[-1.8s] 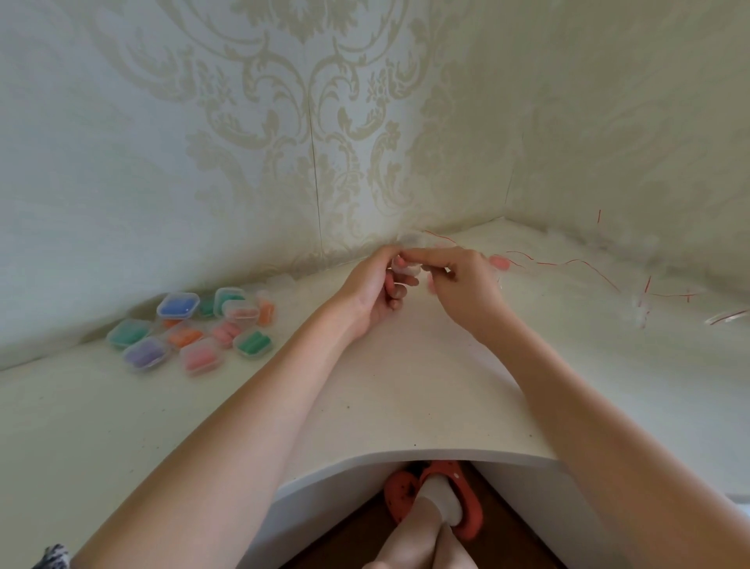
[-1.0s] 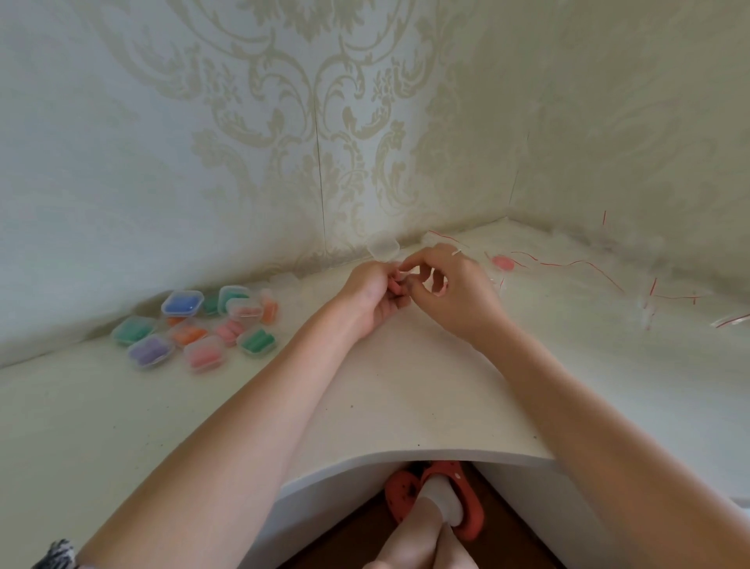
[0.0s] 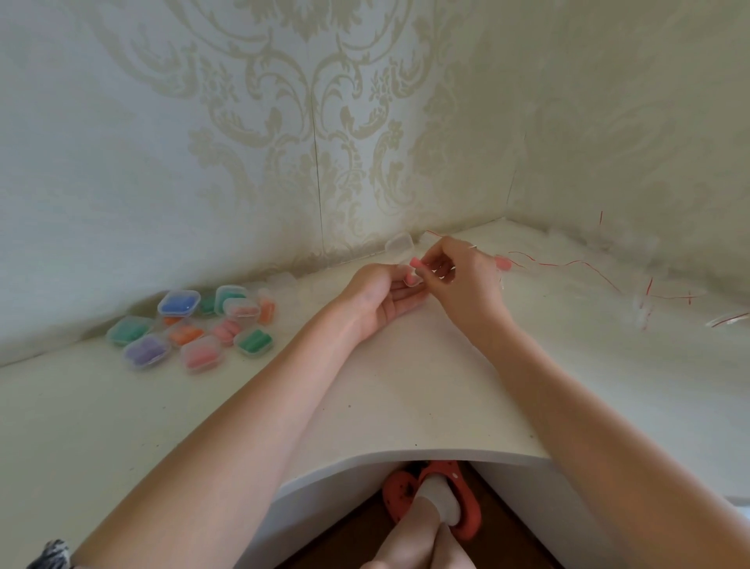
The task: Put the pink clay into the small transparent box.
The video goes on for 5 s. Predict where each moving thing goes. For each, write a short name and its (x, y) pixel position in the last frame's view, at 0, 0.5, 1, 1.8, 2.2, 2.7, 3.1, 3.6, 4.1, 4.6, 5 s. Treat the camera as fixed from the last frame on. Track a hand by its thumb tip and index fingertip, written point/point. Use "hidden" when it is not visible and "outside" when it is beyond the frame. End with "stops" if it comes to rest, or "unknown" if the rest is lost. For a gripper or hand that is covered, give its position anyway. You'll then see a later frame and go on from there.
small transparent box: (408, 265) (412, 267) (415, 276) (385, 251) (321, 268) (237, 289) (242, 290) (248, 292) stops
pink clay pieces: (414, 270) (416, 270) (415, 276) (385, 253) (322, 269) (238, 291) (243, 292) (250, 294) stops
pink clay pieces: (475, 281) (475, 281) (475, 281) (475, 281) (475, 281) (475, 281) (475, 281) (475, 281) (469, 283) (401, 276) (391, 266)
clear zip bag with red line: (483, 282) (483, 282) (483, 282) (483, 282) (483, 282) (483, 282) (483, 282) (483, 282) (478, 281) (415, 265) (418, 257)
left hand: (413, 287)/(422, 274) (414, 278)/(426, 273) (406, 258)/(422, 274) (385, 255)/(385, 246) (273, 246)/(269, 229) (225, 272)/(235, 273) (267, 263)/(283, 265) (334, 286)/(339, 272) (386, 276)/(385, 235) (391, 268)/(387, 268) (366, 265)/(357, 256)
right hand: (416, 264)/(425, 269) (444, 238)/(430, 238) (434, 242)/(416, 261) (444, 252)/(432, 257) (441, 260)/(429, 267) (442, 265)/(430, 273) (445, 261)/(433, 269) (484, 253)/(468, 257) (459, 278)/(463, 263) (416, 276)/(428, 239) (446, 257)/(442, 261)

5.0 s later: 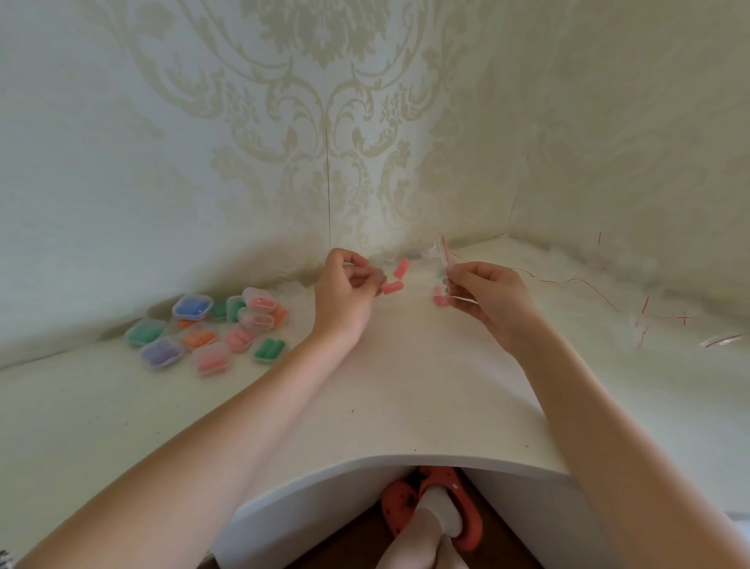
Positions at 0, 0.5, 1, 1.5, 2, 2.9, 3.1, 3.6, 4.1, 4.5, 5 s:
clear zip bag with red line: (422, 272) (411, 280) (410, 294) (408, 280) (408, 281) (418, 277) (421, 279) (423, 280) (415, 276) (420, 275) (411, 288)
left hand: (372, 277)/(364, 268) (415, 272)/(404, 284) (407, 272)/(406, 299) (402, 265)/(398, 291) (398, 267)/(388, 285) (384, 269)/(378, 268) (393, 276)/(391, 271) (380, 275)/(377, 278) (377, 274)/(375, 273) (373, 271)/(374, 276) (391, 279)/(386, 279)
right hand: (448, 271)/(445, 275) (410, 290)/(420, 297) (414, 292)/(418, 307) (411, 278)/(417, 303) (422, 281)/(426, 278) (400, 279)/(395, 249) (411, 283)/(391, 255) (398, 275)/(399, 280) (397, 281)/(391, 277) (397, 279)/(404, 286) (411, 293)/(400, 303)

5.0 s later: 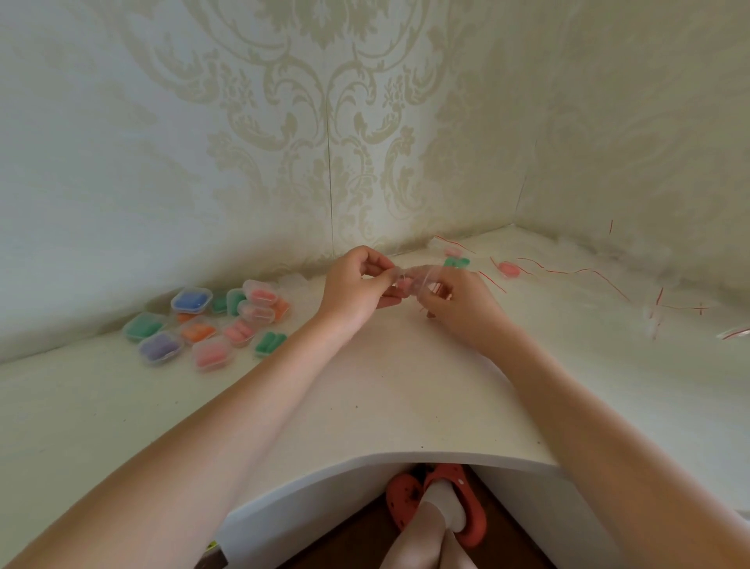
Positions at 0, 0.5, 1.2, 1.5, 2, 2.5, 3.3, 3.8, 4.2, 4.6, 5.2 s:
pink clay pieces: (404, 284) (405, 284) (400, 280) (387, 300) hidden hidden hidden hidden hidden hidden hidden
clear zip bag with red line: (416, 279) (408, 274) (388, 240) (384, 233) (518, 267) (625, 294) stops
left hand: (395, 270)/(390, 270) (371, 265)/(370, 263) (364, 268)/(375, 265) (393, 282)/(393, 274) (382, 239)/(371, 263) (370, 286)/(354, 273) (414, 289)/(407, 273) (418, 297)/(407, 273) (401, 261)/(396, 269) (394, 260)/(409, 278) (398, 269)/(414, 283)
right hand: (415, 285)/(404, 295) (399, 280)/(405, 285) (396, 282)/(398, 280) (403, 265)/(401, 251) (528, 237)/(526, 233) (493, 268)/(479, 243) (411, 286)/(404, 255) (413, 284)/(399, 278) (415, 292)/(401, 265) (406, 272)/(405, 269) (426, 275)/(402, 264)

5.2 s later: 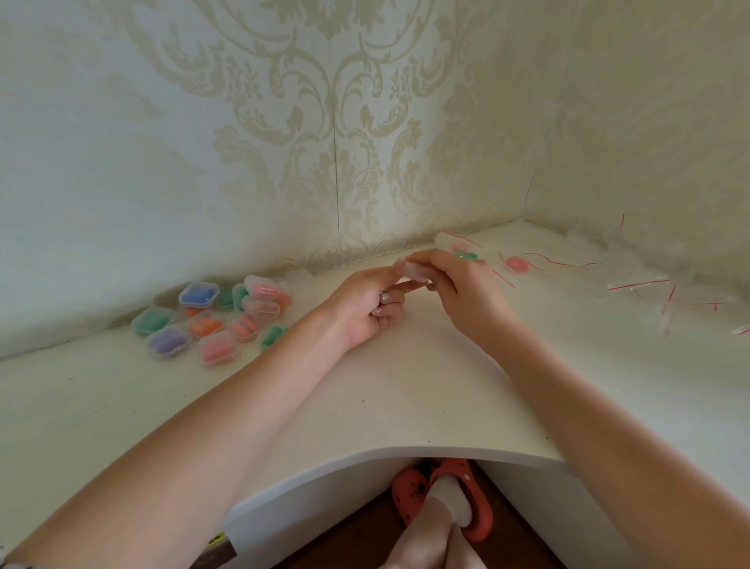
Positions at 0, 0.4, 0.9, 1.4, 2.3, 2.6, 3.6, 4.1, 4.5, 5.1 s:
small transparent box: (415, 271) (432, 279) (385, 258) (397, 259) (401, 273) (393, 271) (396, 272) (400, 277) (409, 286) (398, 270)
pink clay pieces: hidden hidden (383, 290) (392, 287) (392, 282) (385, 281) (399, 275) (400, 279) (411, 288) (398, 271)
left hand: (405, 264)/(421, 278) (423, 271)/(436, 290) (397, 269)/(398, 260) (408, 268)/(414, 262) (401, 275)/(418, 270) (385, 271)/(396, 271) (401, 290)/(413, 268) (403, 283)/(416, 271) (402, 283)/(422, 276) (404, 266)/(404, 268)
right hand: (434, 270)/(408, 259) (449, 248)/(435, 246) (397, 281)/(405, 281) (418, 264)/(415, 256) (442, 270)/(422, 267) (418, 287)/(397, 279) (408, 272)/(404, 270) (414, 271)/(414, 283) (434, 247)/(412, 263) (434, 256)/(421, 264)

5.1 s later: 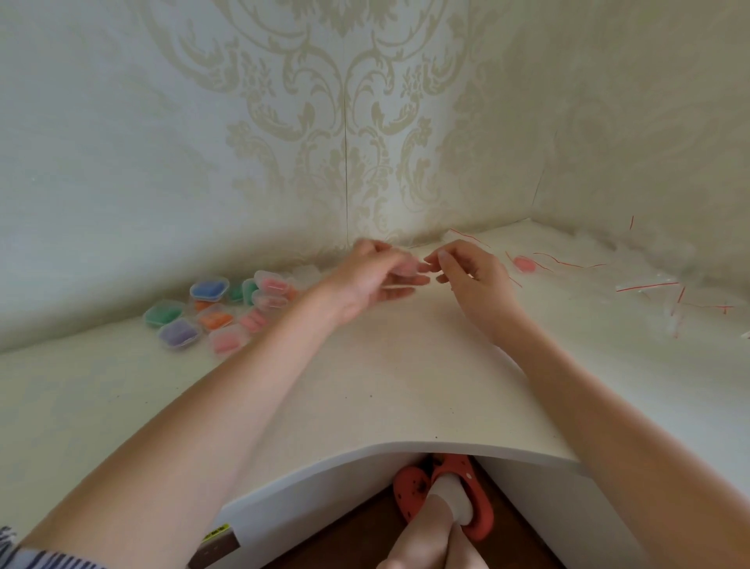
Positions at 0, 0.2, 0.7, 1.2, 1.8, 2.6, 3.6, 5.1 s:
small transparent box: (407, 267) (319, 219) (271, 274) hidden hidden (262, 278) stops
pink clay pieces: (407, 269) (319, 221) (271, 277) hidden hidden (263, 279) stops
clear zip bag with pink clay: hidden hidden hidden hidden (463, 283) (438, 253) (425, 271) (428, 272)
left hand: (412, 263)/(412, 265) (325, 209)/(325, 207) (271, 266)/(280, 267) (329, 296)/(319, 279) (326, 282)/(330, 277) (427, 274)/(412, 250) (428, 260)/(411, 271) (428, 233)/(420, 278)
right hand: (443, 254)/(429, 262) (451, 260)/(436, 267) (454, 262)/(439, 269) (453, 265)/(439, 271) (529, 261)/(523, 246) (452, 241)/(434, 239) (418, 277)/(421, 269) (437, 250)/(430, 287)

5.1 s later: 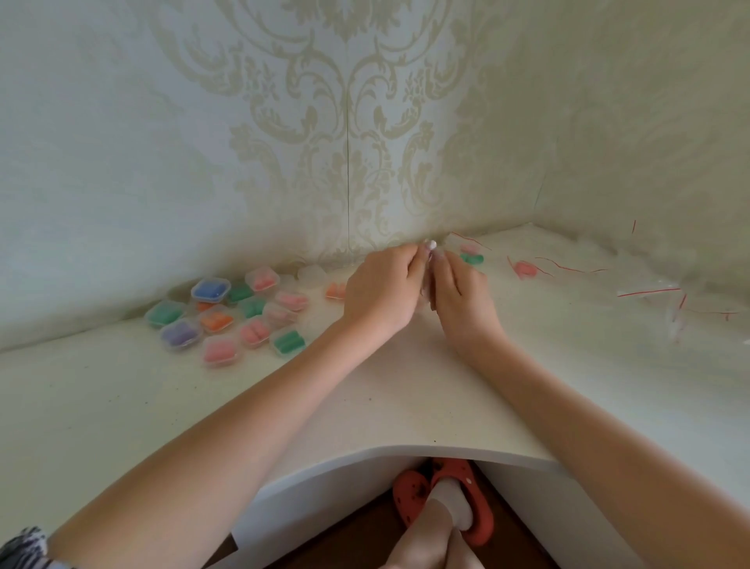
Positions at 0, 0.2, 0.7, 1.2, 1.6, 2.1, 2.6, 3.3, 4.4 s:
clear zip bag with pink clay: (429, 276) (426, 288) (423, 287) (415, 297) (418, 295) (417, 306) (426, 293) (429, 236) (431, 259)
left hand: (428, 237)/(420, 281) (422, 248)/(418, 288) (423, 242)/(419, 286) (415, 263)/(415, 290) (418, 242)/(414, 287) (413, 249)/(414, 293) (411, 246)/(398, 277) (387, 225)/(392, 248) (410, 270)/(404, 261)
right hand: (438, 253)/(430, 291) (431, 249)/(440, 279) (430, 265)/(433, 293) (422, 258)/(425, 281) (428, 272)/(428, 285) (419, 254)/(414, 290) (439, 282)/(446, 287) (454, 259)/(427, 241) (428, 257)/(406, 250)

